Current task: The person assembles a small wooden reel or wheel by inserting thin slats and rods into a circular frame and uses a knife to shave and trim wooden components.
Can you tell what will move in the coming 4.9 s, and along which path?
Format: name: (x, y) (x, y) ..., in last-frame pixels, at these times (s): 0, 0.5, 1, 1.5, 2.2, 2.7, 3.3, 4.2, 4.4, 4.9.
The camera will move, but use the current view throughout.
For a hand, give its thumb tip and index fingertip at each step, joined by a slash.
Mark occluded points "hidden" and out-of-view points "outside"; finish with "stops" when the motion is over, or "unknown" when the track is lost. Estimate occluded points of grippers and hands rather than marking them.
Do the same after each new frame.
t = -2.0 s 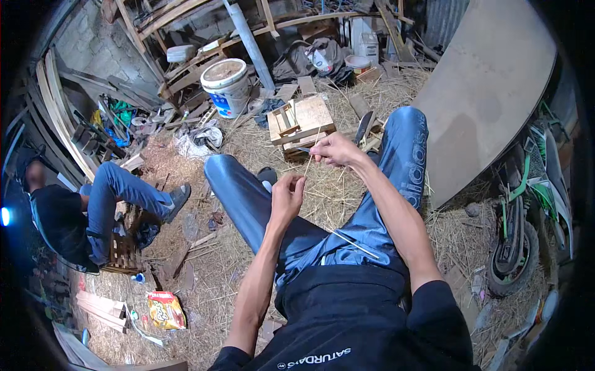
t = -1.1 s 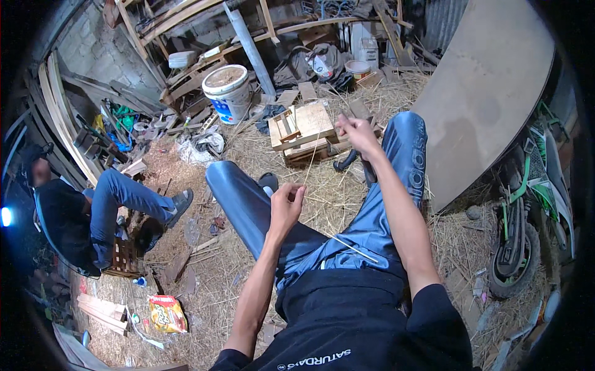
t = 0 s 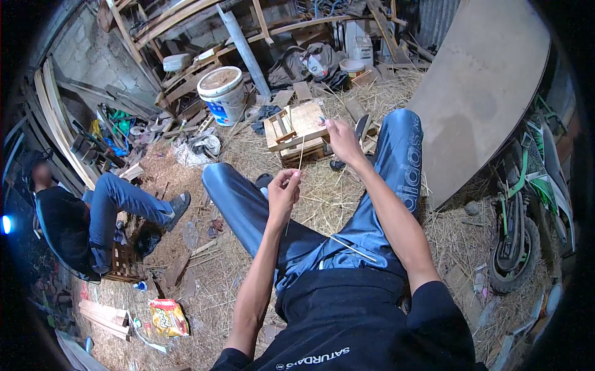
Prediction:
small carving knife: (336, 135) (330, 150) (334, 146) (338, 149) (335, 152) (355, 136) (351, 136) (334, 158) (331, 155) (333, 143)
left hand: (299, 172)/(301, 174) (302, 174)/(303, 174) (304, 171)/(305, 172) (291, 175)/(288, 177) (295, 175)/(294, 176) (305, 178)/(304, 180) (303, 181)/(302, 182) (298, 171)/(299, 174) stops
right hand: (326, 123)/(323, 125) (311, 142)/(314, 150) (313, 139)/(315, 144) (315, 138)/(314, 143) (311, 146)/(309, 150) (338, 117)/(334, 122) (333, 123)/(328, 128) (309, 147)/(307, 154) (308, 144)/(306, 151) (317, 133)/(316, 141)

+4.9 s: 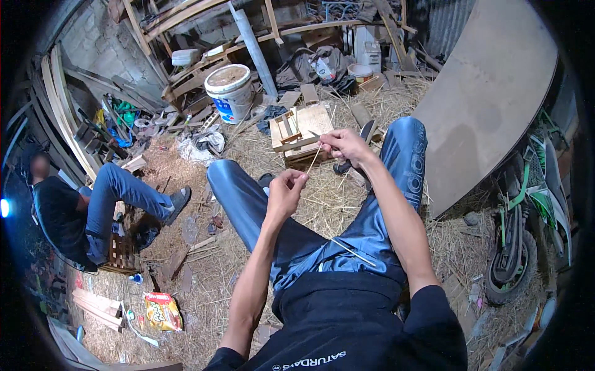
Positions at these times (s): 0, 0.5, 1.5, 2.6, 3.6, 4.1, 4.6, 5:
thin bamboo rod: (309, 170) (308, 171) (307, 171) (318, 165) (300, 167) (302, 169) (298, 177) (295, 167)
small carving knife: (337, 147) (341, 159) (338, 146) (359, 137) (329, 158) (335, 152) (371, 137) (341, 147)
left hand: (305, 177)/(303, 179) (303, 181)/(301, 182) (302, 180)/(301, 182) (302, 190)/(298, 191) (299, 174)/(295, 175) (298, 181)/(295, 178) (293, 194)/(290, 195) (294, 173)/(292, 175)
right hand: (322, 136)/(320, 145) (319, 148)/(317, 155) (324, 137)/(323, 144) (343, 121)/(340, 127) (310, 150)/(309, 156) (315, 145)/(314, 152) (362, 108)/(358, 113) (330, 127)/(322, 139)

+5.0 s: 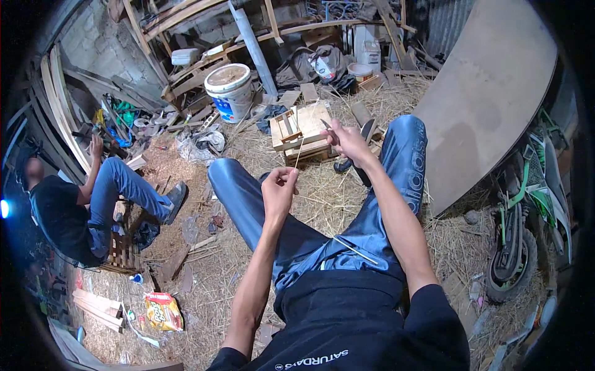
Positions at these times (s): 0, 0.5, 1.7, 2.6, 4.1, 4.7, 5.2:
thin bamboo rod: (297, 165) (305, 165) (259, 142) (293, 164) (306, 169) stops
small carving knife: (343, 145) (335, 152) (323, 164) (337, 158) (356, 143) (359, 140) (339, 153)
left hand: (296, 171)/(294, 173) (302, 172)/(302, 173) (290, 160)/(291, 161) (287, 175)/(292, 176) (299, 179)/(303, 181) stops
right hand: (331, 125)/(324, 137) (314, 141)/(312, 147) (300, 165)/(299, 165) (322, 139)/(312, 144) (339, 121)/(334, 126) (346, 116)/(340, 120) (319, 141)/(320, 148)

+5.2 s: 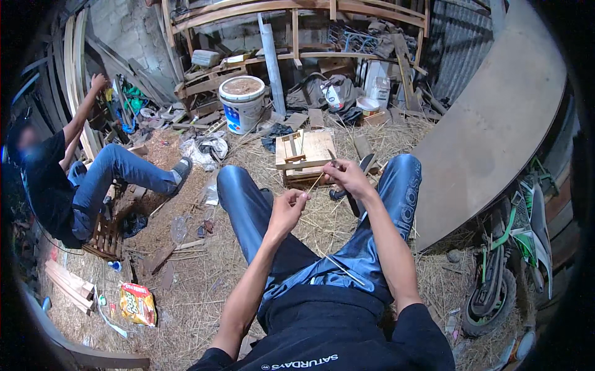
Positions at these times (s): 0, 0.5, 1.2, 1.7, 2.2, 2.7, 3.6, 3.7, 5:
thin bamboo rod: (311, 187) (296, 178) (310, 184) (286, 163) (293, 162) (274, 118) (327, 136) (327, 138) (348, 85)
small carving knife: (343, 180) (343, 179) (343, 169) (343, 153) (342, 153) (324, 132) (320, 149) (321, 151) (344, 107)
small wooden slat frame: (294, 149) (294, 149) (294, 149) (294, 149) (294, 149) (294, 149) (292, 147) (292, 149) (302, 105)
left hand: (306, 195)/(309, 199) (293, 184)/(297, 188) (304, 194)/(306, 198) (283, 171)/(284, 173) (276, 167)/(272, 166) (247, 110)/(251, 115) (294, 139)/(292, 143) (293, 142)/(289, 146) (291, 122)/(293, 107)
right hand: (327, 167)/(326, 173) (327, 163)/(318, 164) (331, 155)/(330, 161) (336, 139)/(334, 142) (334, 153)/(330, 152) (311, 131)/(313, 130) (307, 143)/(307, 145) (307, 146)/(306, 149) (337, 88)/(336, 92)

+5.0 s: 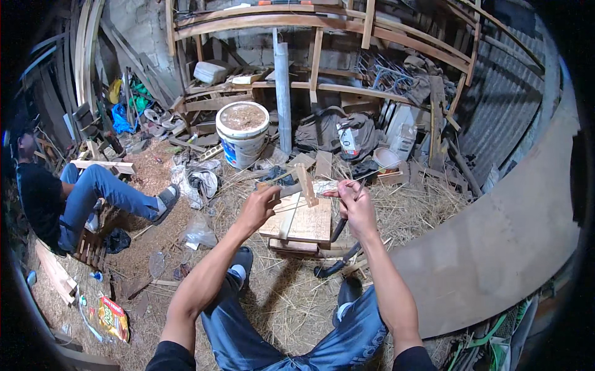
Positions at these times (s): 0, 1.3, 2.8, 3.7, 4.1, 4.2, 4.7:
thin bamboo rod: (359, 181) (353, 186) (337, 180) (364, 175) (358, 177) stops
small carving knife: (345, 213) (343, 219) (333, 229) (344, 214) (336, 215) (337, 214) (341, 213)
small wooden slat frame: (292, 190) (291, 204) (302, 200) stops
left hand: (276, 207)/(280, 189) (293, 197)/(294, 202) (288, 207)/(287, 192) (297, 195)/(296, 191) (296, 194)/(295, 190) (296, 194)/(295, 190) (301, 197)/(299, 196)
right hand: (343, 184)/(340, 186) (330, 198)/(330, 201) (322, 203)/(319, 208) (328, 194)/(326, 194) stops

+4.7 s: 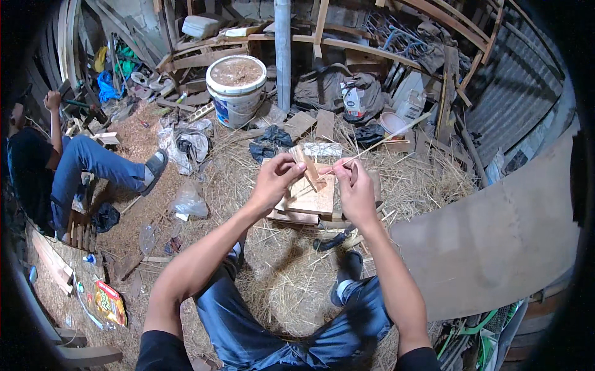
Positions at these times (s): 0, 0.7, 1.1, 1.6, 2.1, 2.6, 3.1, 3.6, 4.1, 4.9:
thin bamboo rod: (377, 145) (343, 183) (335, 190) (340, 185) (343, 205) (313, 216) (324, 210) (330, 222) (308, 216) (318, 206)
small carving knife: (352, 190) (353, 188) (368, 205) (380, 199) (361, 210) (394, 216) (359, 225) (362, 223) (382, 211) (346, 207)
small wooden slat frame: (303, 171) (286, 178) stops
left hand: (304, 168)/(301, 166) (306, 204)/(312, 197) (325, 193)/(323, 189) (336, 191)/(338, 188) (338, 208)/(336, 208) (307, 212)/(308, 216) (316, 208)/(318, 211) (324, 219)/(325, 222) (306, 217)/(305, 221) (307, 212)/(306, 212)
right hand: (336, 168)/(335, 167) (339, 185)/(342, 185) (343, 190)/(343, 193) (377, 183)/(368, 178) (354, 196)/(349, 200) (386, 180)/(379, 178) (353, 191)/(344, 187) (350, 196)/(346, 200) (382, 170)/(374, 171) (334, 188)/(329, 196)

